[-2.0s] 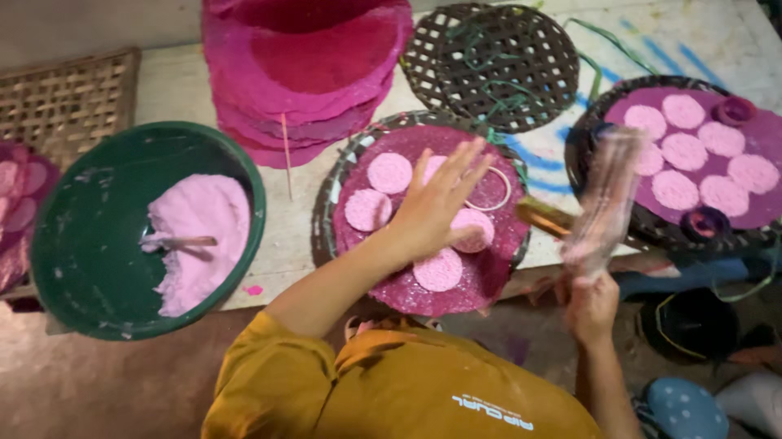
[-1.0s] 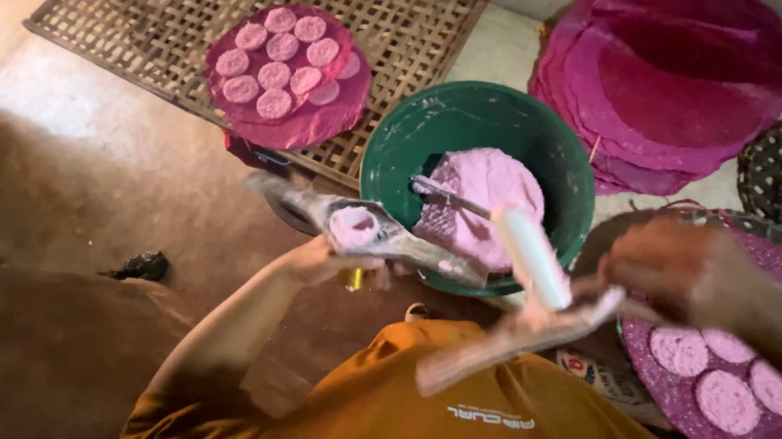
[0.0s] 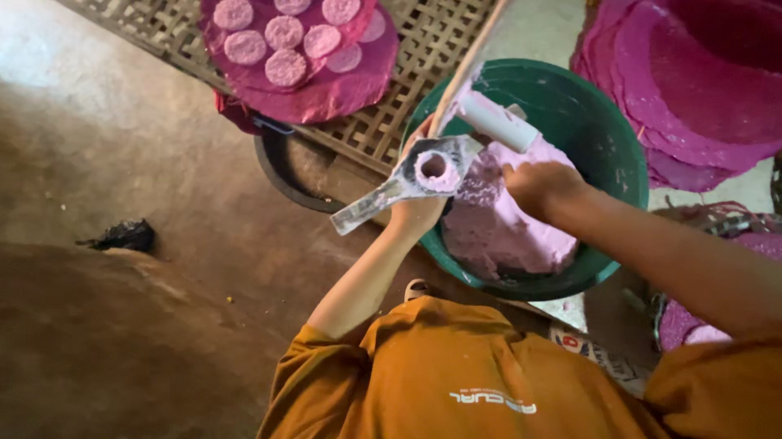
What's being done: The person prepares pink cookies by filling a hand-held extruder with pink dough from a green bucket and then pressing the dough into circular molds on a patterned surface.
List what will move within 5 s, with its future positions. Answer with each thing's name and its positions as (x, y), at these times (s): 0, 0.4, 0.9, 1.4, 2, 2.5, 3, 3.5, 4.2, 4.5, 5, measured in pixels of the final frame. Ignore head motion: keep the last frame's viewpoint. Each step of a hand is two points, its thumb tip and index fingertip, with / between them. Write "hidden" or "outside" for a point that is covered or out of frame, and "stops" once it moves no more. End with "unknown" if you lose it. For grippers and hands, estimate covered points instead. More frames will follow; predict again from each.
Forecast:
metal extruder body with brass nozzle: (431, 168) (429, 154) (449, 182) (424, 167) (433, 150) (448, 153) (453, 176) (433, 178) (461, 167) (444, 165) (432, 145)
wooden extruder handle with white plunger: (458, 98) (453, 80) (516, 122) (477, 115) (459, 79) (471, 66) (503, 118) (484, 131) (524, 122) (496, 115) (475, 90)
dough knife with wooden handle: (495, 207) (505, 231) (587, 196) (542, 198) (515, 171) (518, 179) (525, 185) (544, 197) (632, 205) (540, 196) (536, 185)
left hand: (460, 156)/(442, 117) (451, 146)/(433, 111) (479, 190)/(480, 125) (467, 171)/(451, 134) (460, 150)/(456, 135) (467, 155)/(465, 121) (464, 166)/(456, 114) (467, 182)/(462, 155) (484, 173)/(494, 144) (463, 171)/(464, 120) (455, 151)/(445, 99)
right hand: (514, 179)/(513, 176) (518, 259)/(491, 235) (608, 204)/(586, 191) (620, 229)/(589, 200) (550, 217)/(541, 179) (538, 201)/(536, 171) (550, 198)/(541, 190) (628, 218)/(601, 202) (536, 200)/(539, 188) (602, 217)/(595, 209) (582, 211)/(574, 187)

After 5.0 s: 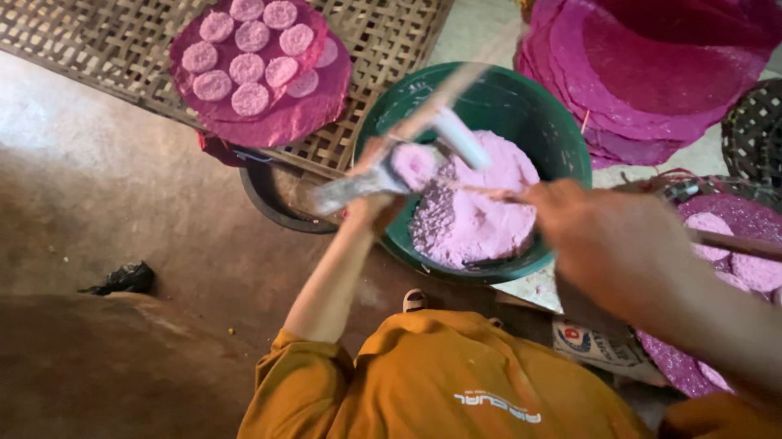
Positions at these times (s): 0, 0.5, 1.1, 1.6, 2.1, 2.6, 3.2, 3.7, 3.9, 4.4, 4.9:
metal extruder body with brass nozzle: (397, 171) (391, 146) (368, 117) (616, 268) outside outside outside outside outside outside outside
wooden extruder handle with white plunger: (430, 112) (406, 70) (403, 42) outside outside outside outside outside outside outside outside
dough knife with wooden handle: (507, 195) (479, 212) (472, 218) (454, 204) stops
round magenta sheet with pink cookies: (727, 280) (727, 280) (727, 280) (727, 280) (727, 280) (727, 280) (700, 245) (736, 232) stops
dark woven tray with rim and colored ties: (721, 268) (721, 268) (721, 268) (721, 268) (721, 268) (721, 268) (712, 253) (762, 241) stops
left hand: (420, 173)/(403, 125) (421, 152)/(400, 112) (405, 141)/(401, 124) (615, 297)/(634, 267) outside (659, 320)/(620, 263) (640, 153)/(680, 136) outside outside (735, 172)/(758, 186) (767, 158)/outside
right hand: (547, 222)/(537, 198) (496, 225)/(489, 199) (490, 226)/(478, 195) outside outside outside outside outside outside outside outside

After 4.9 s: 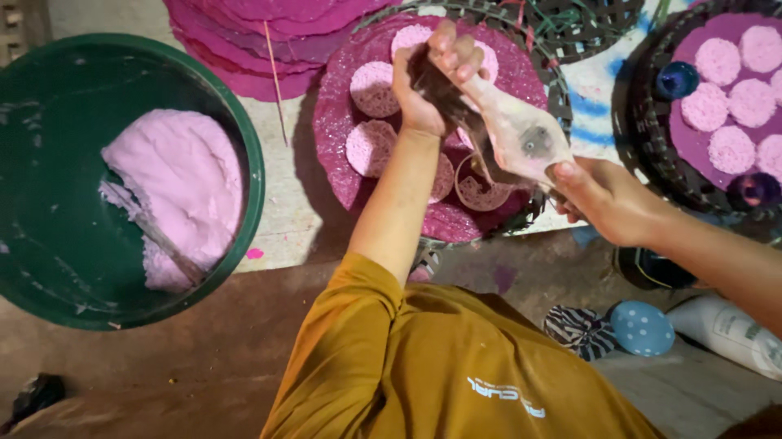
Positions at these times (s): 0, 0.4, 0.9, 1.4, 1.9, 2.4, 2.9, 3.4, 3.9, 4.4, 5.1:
metal extruder body with brass nozzle: (491, 159) (509, 164) (488, 147) (599, 165) (604, 62) outside outside outside stops
wooden extruder handle with white plunger: (525, 140) (545, 146) (532, 139) (666, 188) (634, 56) outside outside outside stops
white ring mold: (483, 183) (483, 183) (483, 183) (486, 177) (351, 185) (333, 241) (329, 231) (325, 223) (323, 216) stops
round magenta sheet with pink cookies: (434, 126) (434, 126) (434, 126) (434, 126) (434, 126) (434, 126) (434, 126) (434, 126) (434, 126) (502, 118) (600, 206)
dark woven tray with long green string: (572, 22) (572, 22) (572, 22) (572, 22) (572, 22) (572, 22) (572, 22) (572, 22) outside outside (605, 189)
left hand: (415, 47)/(437, 55) (439, 66)/(456, 74) (442, 38)/(472, 46) (487, 211)/(467, 138) (383, 209)/(311, 161) (365, 246)/(314, 232) (343, 228)/(331, 210) (310, 213)/(294, 190) (539, 181)/(539, 154) (600, 139)/(600, 129) (685, 221)/(684, 217)
right hand: (563, 165)/(553, 196) (580, 168)/(575, 215) (570, 164)/(565, 197) (677, 256)/(625, 185) (637, 106)/(608, 129) (545, 37)/(585, 13) (456, 1)/outside (606, 15)/(618, 33) outside outside (649, 215)/(637, 195)

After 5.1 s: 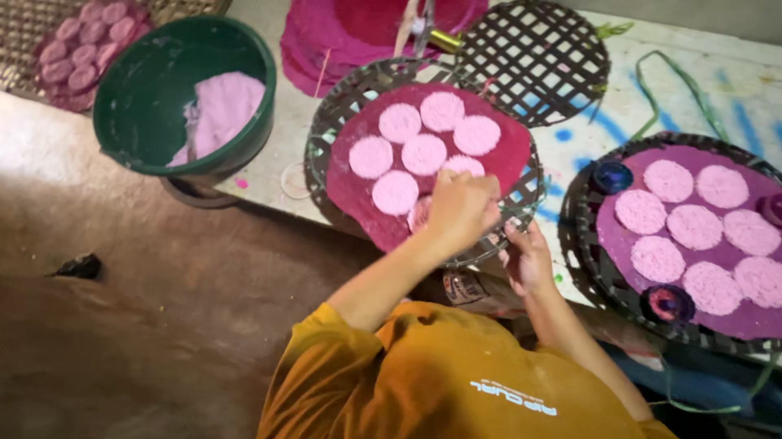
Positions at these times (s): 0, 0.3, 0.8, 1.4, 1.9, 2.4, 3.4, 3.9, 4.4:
round magenta sheet with pink cookies: (425, 162) (456, 185) (719, 202) (732, 205) (717, 188) stops
dark woven tray with rim and colored ties: (397, 152) (397, 152) (397, 152) (397, 152) (397, 152) (397, 152) (397, 152) (397, 152) (470, 142)
dark woven tray with long green string: (470, 183) (467, 193) (738, 206) (735, 200) (720, 186) stops
small orange cup: hidden hidden hidden hidden hidden (598, 162) (697, 179) stops
small grey cup: hidden hidden hidden hidden hidden (488, 202) outside outside hidden
small purple cup: hidden hidden hidden hidden hidden hidden (720, 91) (758, 103) (758, 103)
left hand: (495, 204)/(493, 199) (530, 237)/(533, 209) (606, 148)/(614, 144) (629, 179)/(615, 158) (482, 219)/(462, 207) (501, 217)/(487, 191) (712, 113)/(719, 61) (716, 96)/(716, 62) (393, 104)/(388, 89)
right hand: (510, 227)/(510, 209) (544, 247)/(543, 224) outside outside (528, 171)/(533, 153) (617, 164)/(616, 148) outside outside (558, 72)/(559, 63)

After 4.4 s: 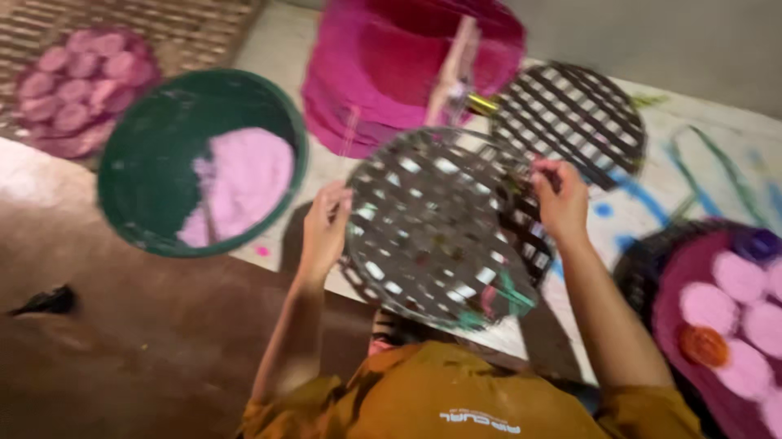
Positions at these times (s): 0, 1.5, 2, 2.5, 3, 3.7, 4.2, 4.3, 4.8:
metal extruder body with brass nozzle: (468, 100) (468, 100) (468, 100) (468, 100) (468, 100) (396, 164) (342, 212) (344, 212) (321, 202)
wooden extruder handle with white plunger: (447, 85) (447, 85) (447, 85) (447, 85) (447, 85) (395, 137) (353, 178) (355, 175) (321, 171)
white ring mold: (283, 243) (283, 243) (283, 243) (283, 243) (317, 248) (319, 218) (262, 186) stops
dark woven tray with rim and colored ties: (437, 228) (395, 229) hidden hidden hidden hidden hidden hidden hidden
bunch of round pink sheets: (409, 61) (416, 136) (441, 222) (446, 216) stops
left hand: (354, 201)/(350, 182) (259, 152)/(308, 153) (366, 199)/(354, 159) (331, 242)/(322, 221) (304, 254)/(294, 249) (315, 216)/(307, 206) (231, 95)/(280, 102) (236, 98)/(273, 114) (232, 112)/(256, 130)
right hand: (529, 179)/(530, 169) (515, 125)/(486, 114) (506, 248)/(530, 227) (511, 261)/(512, 238) (452, 131)/(464, 130) (511, 111)/(517, 99) (393, 220)/(393, 260) (397, 201)/(406, 246) (345, 187)/(378, 228)

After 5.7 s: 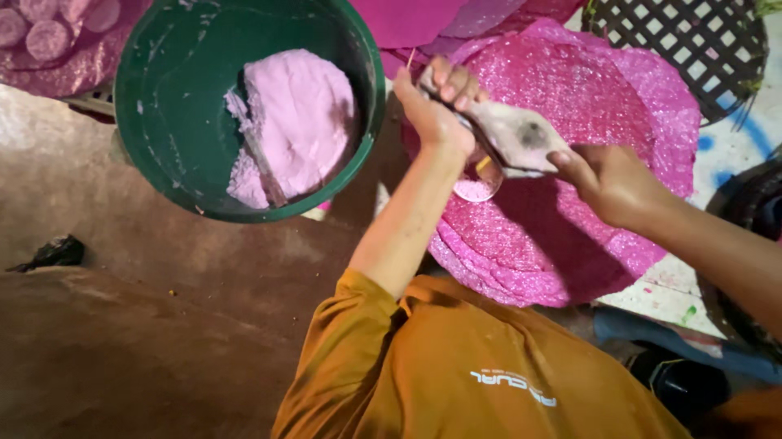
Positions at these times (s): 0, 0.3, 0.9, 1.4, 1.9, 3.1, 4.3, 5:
metal extruder body with brass nozzle: (503, 161) (506, 148) (557, 117) (655, 166) (678, 165) (152, 162) (143, 175) (182, 192)
wooden extruder handle with white plunger: (519, 134) (522, 121) (585, 108) (701, 164) (722, 166) (167, 55) (99, 82) (191, 106)
dough knife with wooden handle: (260, 167) (260, 167) (260, 167) (260, 167) (260, 167) (260, 167) (336, 205) (355, 154)
white ring mold: (475, 178) (475, 178) (475, 178) (486, 182) (538, 112) (538, 112) (538, 112) hidden
left hand: (401, 61)/(434, 87) (406, 51)/(440, 74) (444, 168)/(436, 139) (491, 218)/(477, 142) (620, 194)/(652, 116) (179, 188)/(191, 160) (142, 160)/(74, 117) (195, 192)/(157, 122)
right hand: (554, 160)/(560, 180) (554, 147)/(556, 158) (616, 149)/(589, 173) (706, 226)/(642, 213) (721, 228)/(704, 209) (285, 90)/(266, 53) (331, 234)/(291, 207) (303, 163)/(305, 149)

